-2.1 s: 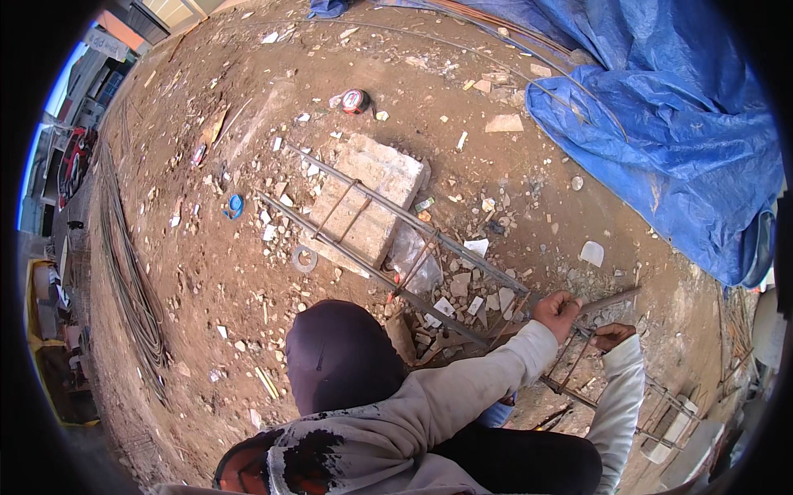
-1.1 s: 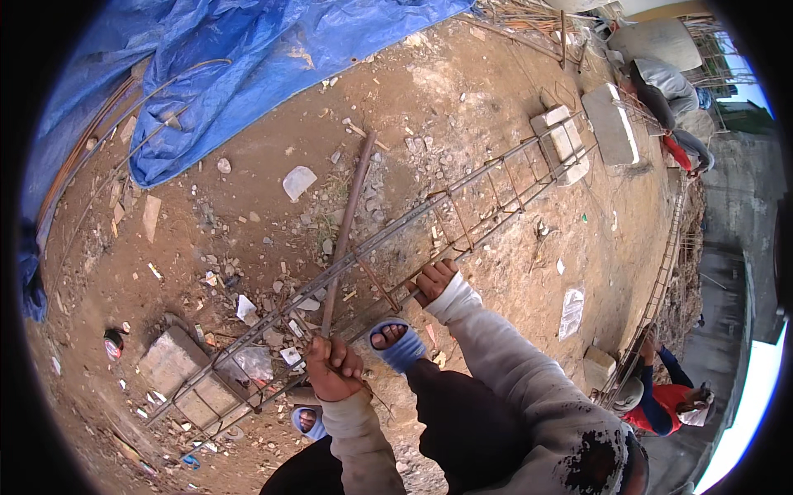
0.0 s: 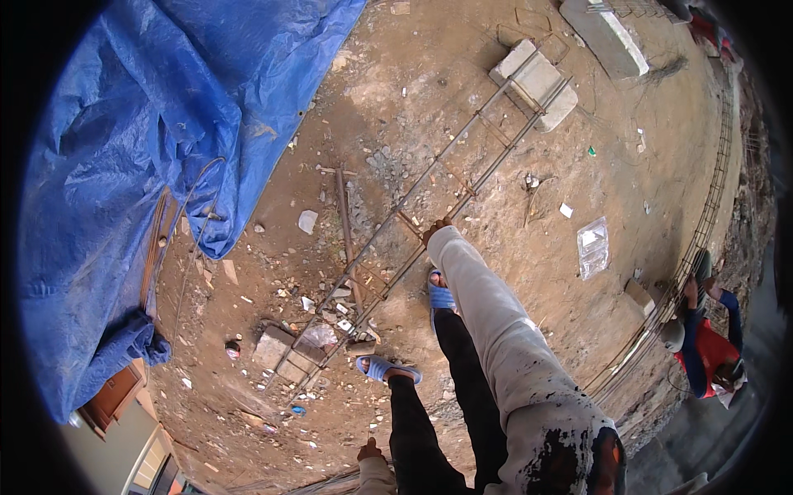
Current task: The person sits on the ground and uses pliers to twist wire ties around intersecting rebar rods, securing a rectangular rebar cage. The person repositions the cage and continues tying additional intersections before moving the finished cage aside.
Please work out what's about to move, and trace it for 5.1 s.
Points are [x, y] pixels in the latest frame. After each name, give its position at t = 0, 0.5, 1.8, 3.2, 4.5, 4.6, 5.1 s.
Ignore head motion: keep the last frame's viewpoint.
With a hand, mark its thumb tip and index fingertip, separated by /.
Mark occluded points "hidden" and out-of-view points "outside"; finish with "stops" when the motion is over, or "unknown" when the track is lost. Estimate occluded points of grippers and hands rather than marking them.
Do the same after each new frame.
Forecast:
rectangular rebar cage: [409, 229] [429, 236] [398, 249] [422, 215] [427, 208] [429, 208] [415, 224]
left hand: [377, 441]/[373, 446] [360, 423]/[363, 435] [289, 338]/[300, 337] [384, 249]/[370, 262] [417, 218]/[416, 228] [424, 211]/[422, 221] [428, 206]/[424, 219]
right hand: [428, 241]/[432, 243] [423, 244]/[418, 225] [481, 146]/[520, 138] [491, 182]/[517, 188] [517, 167]/[518, 152] [517, 163]/[519, 152] [463, 252]/[474, 245]

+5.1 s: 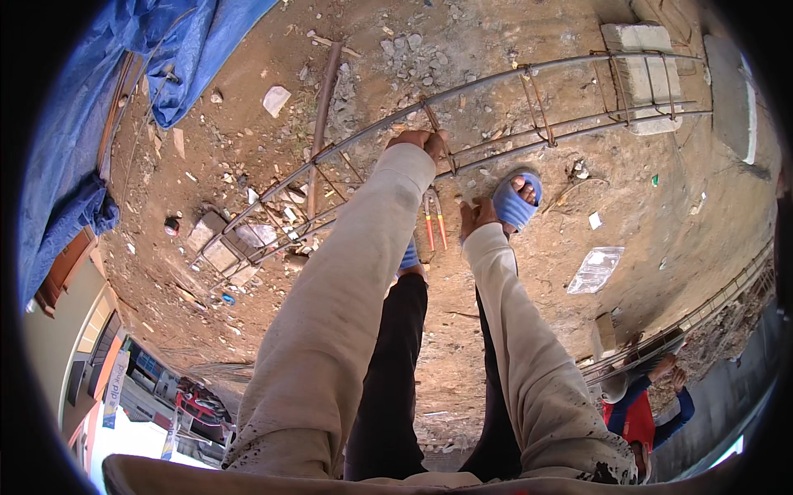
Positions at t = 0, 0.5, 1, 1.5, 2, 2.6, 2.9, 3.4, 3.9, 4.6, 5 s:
rectangular rebar cage: [415, 146] [438, 87] [438, 87] [438, 87] [438, 87] [438, 87] [438, 87] [438, 87] [445, 84] [436, 82] [439, 88]
pliers with red and yellow handles: [434, 218] [442, 215] [604, 237] [650, 187] [621, 161] [618, 166] [590, 147] [609, 129] [624, 129] [607, 91] [618, 95]
thin tie wire: hidden hidden hidden hidden [588, 120] [577, 113] [567, 113] [551, 128] hidden hidden hidden
left hand: [441, 137]/[429, 149] [422, 205]/[420, 212] [579, 203]/[566, 214] [660, 169]/[645, 178] [594, 124]/[577, 112] [583, 115]/[571, 112] [576, 110]/[563, 105] [559, 125]/[545, 121] [540, 94]/[497, 59] [499, 95]/[490, 55] [488, 69]/[492, 58]
right hand: [460, 206]/[476, 202] [442, 226]/[452, 211] [618, 283]/[620, 246] [634, 230]/[645, 207] [605, 194]/[610, 189] [603, 198]/[614, 183] [578, 180]/[583, 164] [591, 161]/[590, 151] [616, 158]/[612, 138] [598, 110]/[590, 99] [607, 117]/[602, 99]

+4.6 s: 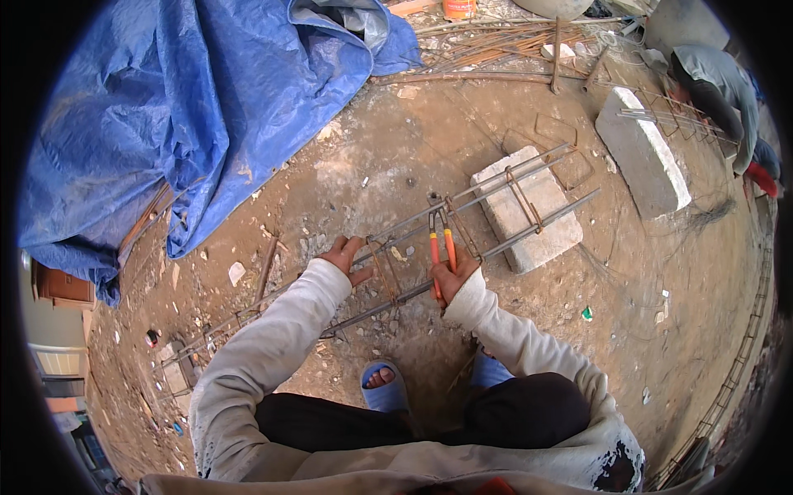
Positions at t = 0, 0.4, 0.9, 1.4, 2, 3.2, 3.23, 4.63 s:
pliers with red and yellow handles: [441, 235] [454, 233] [430, 351] [397, 322] [398, 313] [513, 258] [519, 253] [508, 199]
thin tie wire: hidden hidden [357, 301] [363, 315] [364, 312] [353, 324] [355, 324] [359, 318]
left hand: [368, 274]/[359, 241] [355, 252]/[360, 243] [363, 313]/[354, 309] [363, 319]/[345, 314] [365, 320]/[346, 313] [356, 323]/[342, 317] [358, 323]/[343, 318] [361, 319]/[355, 319]
right hand: [442, 258]/[440, 253] [454, 261]/[454, 248] [457, 388]/[454, 367] [399, 359]/[399, 343] [402, 352]/[404, 333] [524, 291]/[529, 278] [527, 285]/[533, 273] [509, 229]/[521, 220]

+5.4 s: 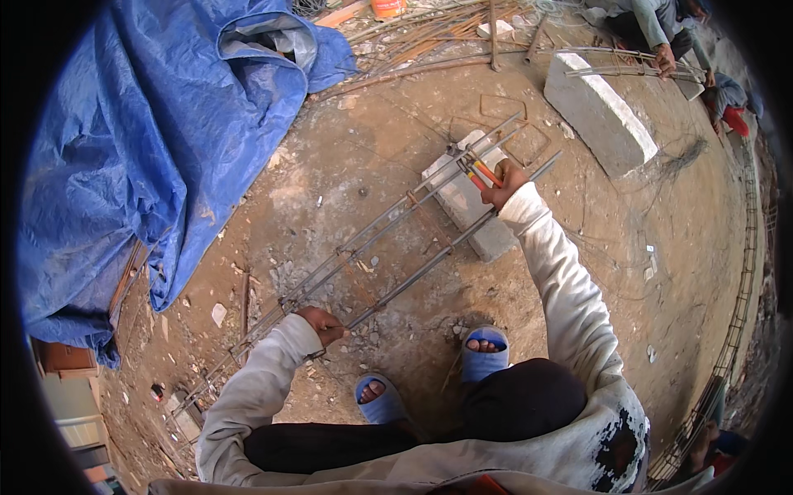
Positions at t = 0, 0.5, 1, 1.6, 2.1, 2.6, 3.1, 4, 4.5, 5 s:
pliers with red and yellow handles: [473, 168] [485, 221] [513, 216] [502, 272] [511, 211] [510, 204] [512, 199] [527, 289] [499, 292] [457, 296]
thin tie wire: [339, 334] [339, 334] [340, 335] [342, 330] [343, 329] [346, 329] [351, 329] [379, 353] hidden hidden
left hand: [344, 335]/[336, 336] [347, 335]/[335, 337] [344, 335]/[333, 337] [347, 331]/[335, 331] [349, 331]/[337, 333] [350, 331]/[344, 330] [355, 329]/[344, 330] [380, 348]/[382, 364] [335, 280]/[358, 312] [334, 285]/[354, 307]
right hand: [476, 207]/[487, 191] [500, 259]/[504, 219] [515, 259]/[529, 225] [513, 300]/[528, 273] [508, 249]/[524, 228] [511, 237]/[528, 219] [504, 231]/[522, 217] [514, 320]/[526, 298] [407, 334]/[395, 303] [410, 323]/[414, 308]

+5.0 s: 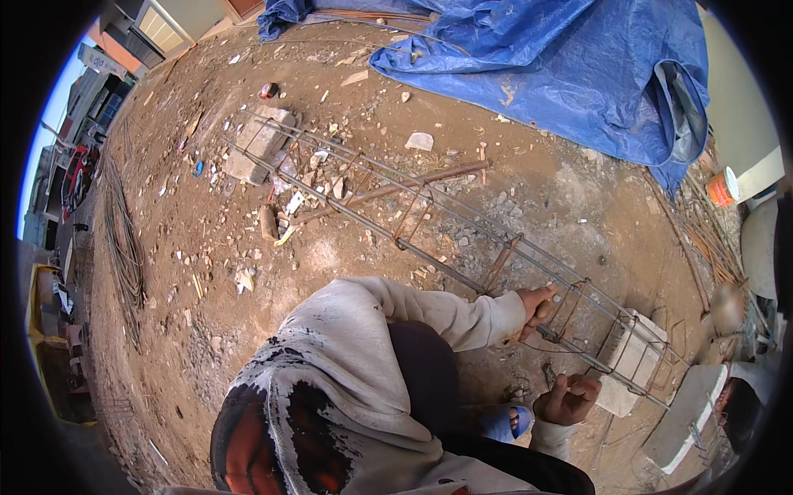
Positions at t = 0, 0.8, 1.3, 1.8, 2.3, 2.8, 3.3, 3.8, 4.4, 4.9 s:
rectangular rebar cage: [465, 245] [510, 277] [503, 272] [448, 245] [468, 239] [442, 233] [437, 239] [453, 236] stops
pliers with red and yellow handles: [550, 381] [557, 396] stops
left hand: [550, 285]/[539, 313] [532, 242]/[522, 278] [526, 224]/[518, 259] [382, 220]/[383, 237] [360, 196]/[371, 212] [347, 148]/[357, 162] [344, 164]/[321, 159] [486, 336]/[485, 327] [526, 477]/[531, 468] [523, 490]/[529, 480]
right hand: [559, 376]/[577, 376] [506, 360]/[505, 356] [502, 374]/[489, 367] [581, 394]/[596, 390] [607, 368]/[614, 360] [633, 335]/[637, 342] [608, 362]/[621, 353] [480, 411]/[484, 406] [456, 399]/[460, 390] [466, 407]/[470, 400]

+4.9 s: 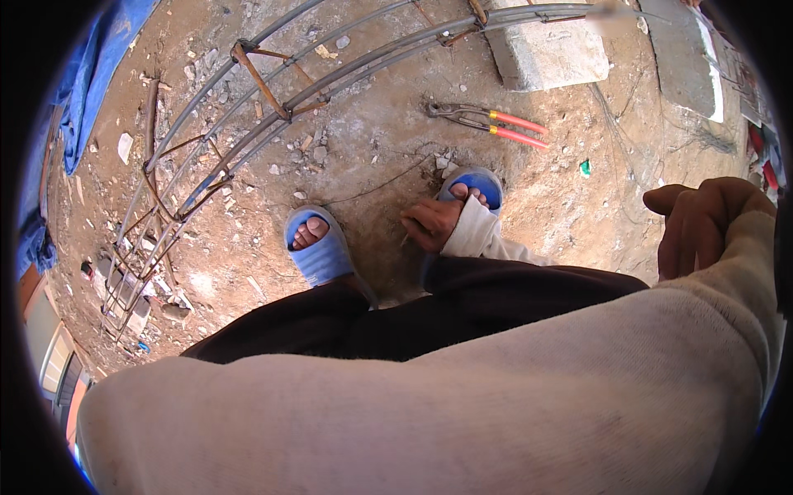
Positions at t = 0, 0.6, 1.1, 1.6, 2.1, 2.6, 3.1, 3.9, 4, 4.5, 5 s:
rectangular rebar cage: [229, 118] [229, 118] [229, 118] [229, 118] [229, 118] [229, 118] [271, 202] [276, 246] [283, 251] [367, 185] [396, 184]
left hand: [516, 375]/[518, 347] [527, 376]/[532, 341] [573, 339]/[577, 286] [624, 315]/[594, 277] [214, 367]/[216, 365] [211, 307]/[190, 274] [188, 244]/[162, 194] [202, 327]/[169, 279] [211, 342]/[181, 297] [285, 330]/[247, 290] [290, 311]/[269, 281]
right hand: [405, 242]/[400, 232] [416, 222]/[416, 215] [428, 212]/[423, 203] [422, 230]/[417, 220] [510, 342]/[515, 327] [409, 208]/[427, 129] [548, 61]/[504, 16] [537, 65]/[510, 34] [528, 74]/[499, 43] [508, 16]/outside [497, 34]/[467, 16]

